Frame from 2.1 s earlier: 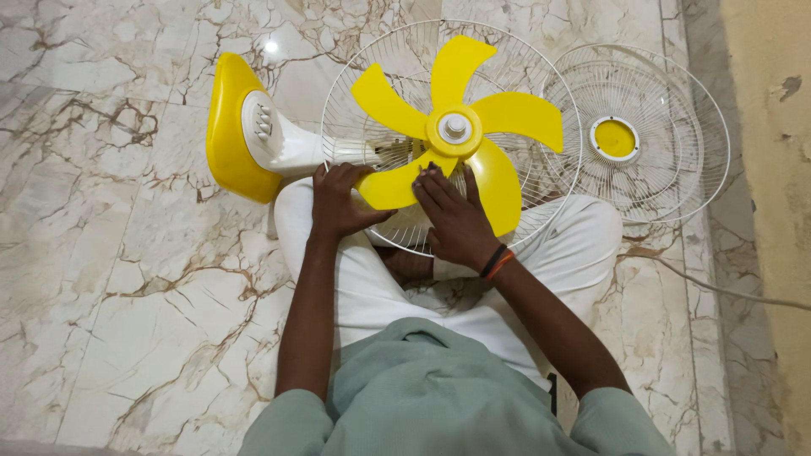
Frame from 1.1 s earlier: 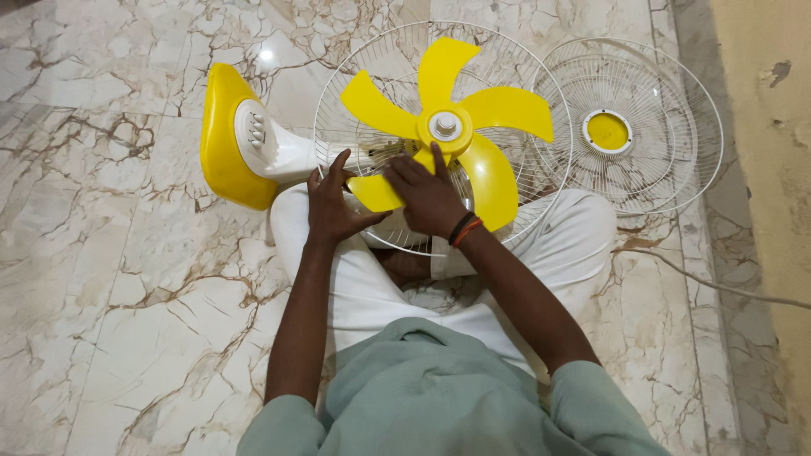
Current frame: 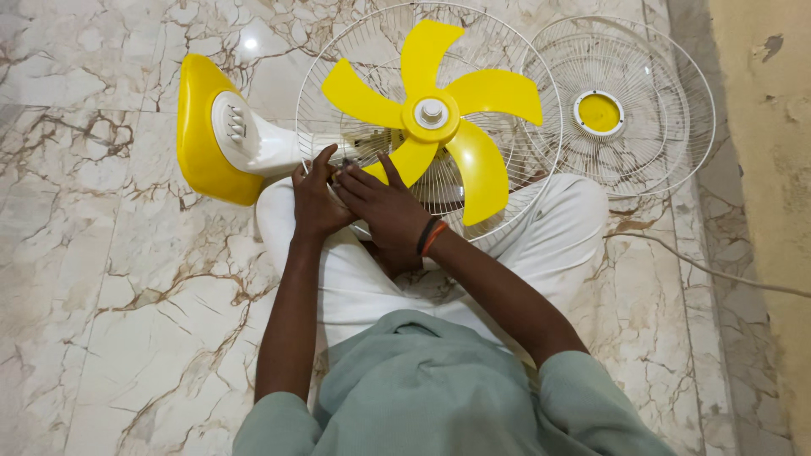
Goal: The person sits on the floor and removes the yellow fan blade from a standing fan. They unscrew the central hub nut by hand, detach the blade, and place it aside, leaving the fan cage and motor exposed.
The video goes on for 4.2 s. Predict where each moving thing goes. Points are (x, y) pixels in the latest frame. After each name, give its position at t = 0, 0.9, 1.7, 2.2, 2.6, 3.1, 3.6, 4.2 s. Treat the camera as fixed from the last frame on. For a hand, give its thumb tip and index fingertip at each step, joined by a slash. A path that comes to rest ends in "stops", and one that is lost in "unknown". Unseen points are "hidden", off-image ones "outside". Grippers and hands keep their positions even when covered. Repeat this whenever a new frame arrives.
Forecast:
small grey cleaning cloth: (346, 167) (355, 181) (352, 165) (396, 161) (373, 171) (390, 169) (395, 163) (404, 171)
left hand: (369, 203)/(334, 147) (367, 206)/(334, 148) (369, 208)/(338, 150) (375, 209)/(338, 149) (372, 209)/(338, 150) (374, 210)/(338, 151) (374, 206)/(338, 150) (371, 206)/(350, 165)
right hand: (366, 222)/(336, 183) (389, 229)/(349, 201) (380, 225)/(345, 187) (414, 197)/(389, 164) (396, 223)/(362, 187) (410, 208)/(381, 183) (418, 204)/(388, 177) (415, 200)/(394, 183)

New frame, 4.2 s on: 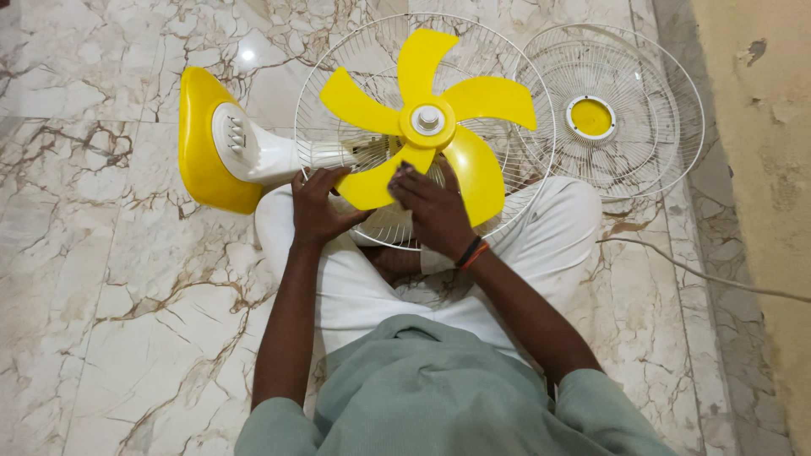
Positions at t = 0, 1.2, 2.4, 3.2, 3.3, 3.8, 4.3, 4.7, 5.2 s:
small grey cleaning cloth: (402, 176) (422, 169) (440, 163) (410, 156) (415, 164) (410, 171) (399, 178) (401, 182) (406, 169)
left hand: (370, 211)/(348, 171) (374, 218)/(341, 156) (367, 209)/(339, 159) (369, 213)/(341, 163) (369, 213)/(343, 164) (370, 215)/(337, 157) (370, 216)/(346, 173) stops
right hand: (413, 204)/(391, 187) (430, 177)/(422, 168) (451, 174)/(441, 167) (421, 207)/(397, 170) (428, 212)/(405, 176) (420, 210)/(399, 181) (415, 224)/(388, 190) (420, 226)/(390, 195) (419, 210)/(394, 182)

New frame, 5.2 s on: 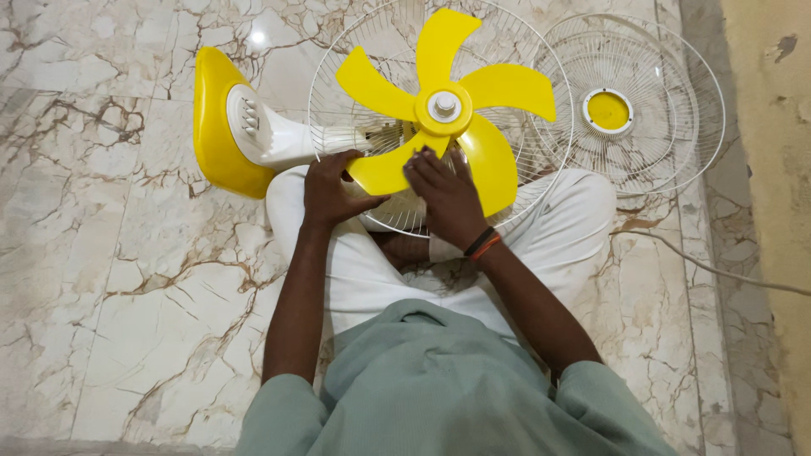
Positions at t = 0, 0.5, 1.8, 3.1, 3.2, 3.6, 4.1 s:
small grey cleaning cloth: (419, 156) hidden (395, 176) (415, 147) (416, 145) (384, 155) (364, 161)
left hand: (384, 199)/(359, 156) (365, 183)/(356, 153) (384, 204)/(349, 137) stops
right hand: (430, 198)/(407, 168) (373, 213)/(344, 175) (403, 229)/(386, 188) (433, 195)/(412, 152) (433, 189)/(409, 148) (402, 209)/(378, 163) (396, 207)/(359, 171)

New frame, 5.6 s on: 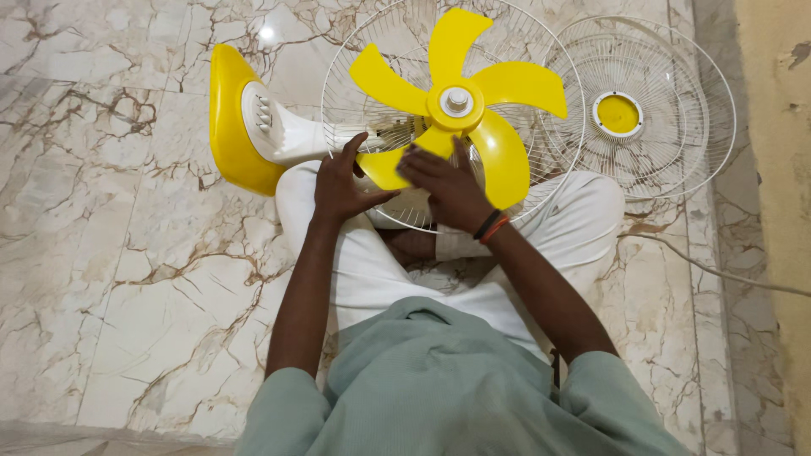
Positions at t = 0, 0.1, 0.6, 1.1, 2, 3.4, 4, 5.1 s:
small grey cleaning cloth: (408, 158) (438, 141) (397, 171) (393, 171) (440, 144) (435, 149) (387, 176) (472, 102)
left hand: (393, 196)/(364, 134) (394, 196)/(365, 136) (392, 197)/(375, 155) (387, 196)/(374, 151) (394, 197)/(374, 153) (396, 205)/(374, 159) stops
right hand: (440, 192)/(403, 170) (460, 167)/(432, 146) (426, 216)/(392, 185) (402, 224)/(385, 185) (446, 190)/(431, 157) (427, 178)/(427, 153) (398, 226)/(383, 190) (478, 106)/(473, 92)

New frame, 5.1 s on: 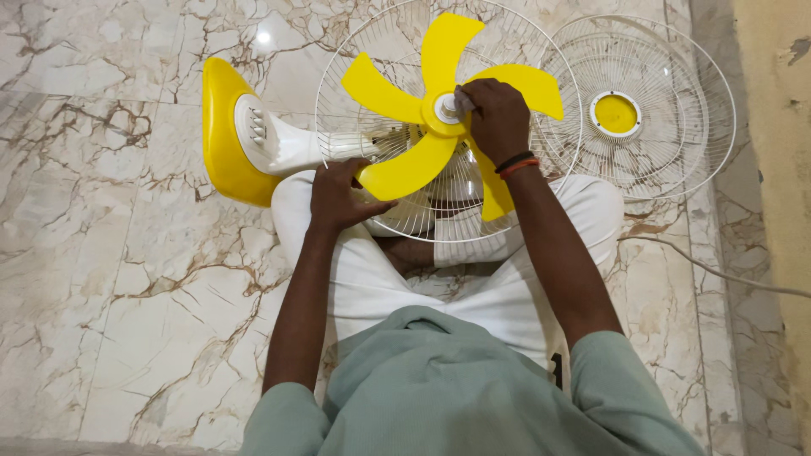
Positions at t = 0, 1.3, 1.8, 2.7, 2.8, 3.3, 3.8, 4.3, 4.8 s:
small grey cleaning cloth: (464, 100) (421, 114) (417, 112) (409, 109) (408, 113) (432, 129) hidden hidden hidden
left hand: (393, 207)/(370, 164) (402, 215)/(374, 157) (395, 200)/(385, 174) (398, 204)/(390, 177) (396, 207)/(388, 180) (398, 204)/(389, 172) (390, 187)/(367, 144) (391, 192)/(381, 165) (388, 183)/(362, 140)
right hand: (470, 104)/(464, 91) (431, 129)/(428, 109) (433, 137)/(428, 123) (412, 120)/(415, 109) (415, 125)/(416, 108) (436, 136)/(438, 130) (440, 133)/(438, 125) (422, 118)/(419, 116) (445, 133)/(443, 132)

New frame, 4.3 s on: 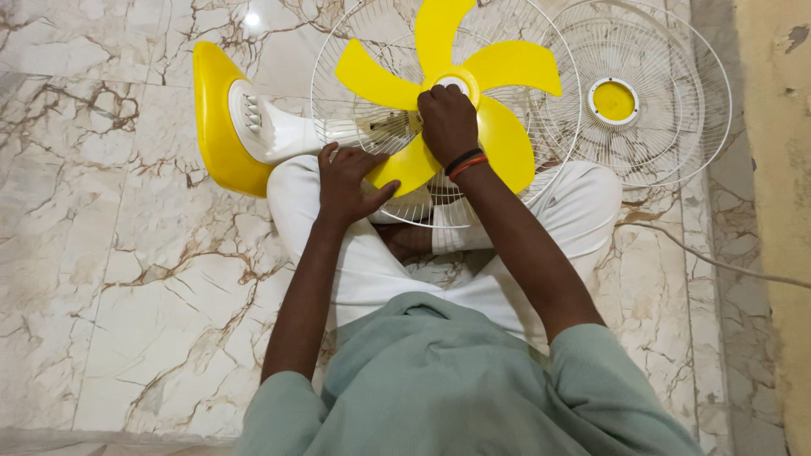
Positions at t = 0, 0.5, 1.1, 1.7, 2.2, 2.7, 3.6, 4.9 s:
left hand: (396, 186)/(385, 158) (392, 177)/(368, 132) (398, 185)/(365, 130) (400, 191)/(375, 143) (403, 197)/(388, 159) (397, 187)/(375, 139) (391, 180)/(356, 124) (394, 185)/(363, 127)
right hand: (428, 112)/(425, 109) (451, 128)/(449, 126) (462, 126)/(460, 130) (444, 129)/(443, 128) (427, 121)/(428, 122) (456, 124)/(455, 124) (432, 115)/(429, 111) (434, 120)/(429, 122)

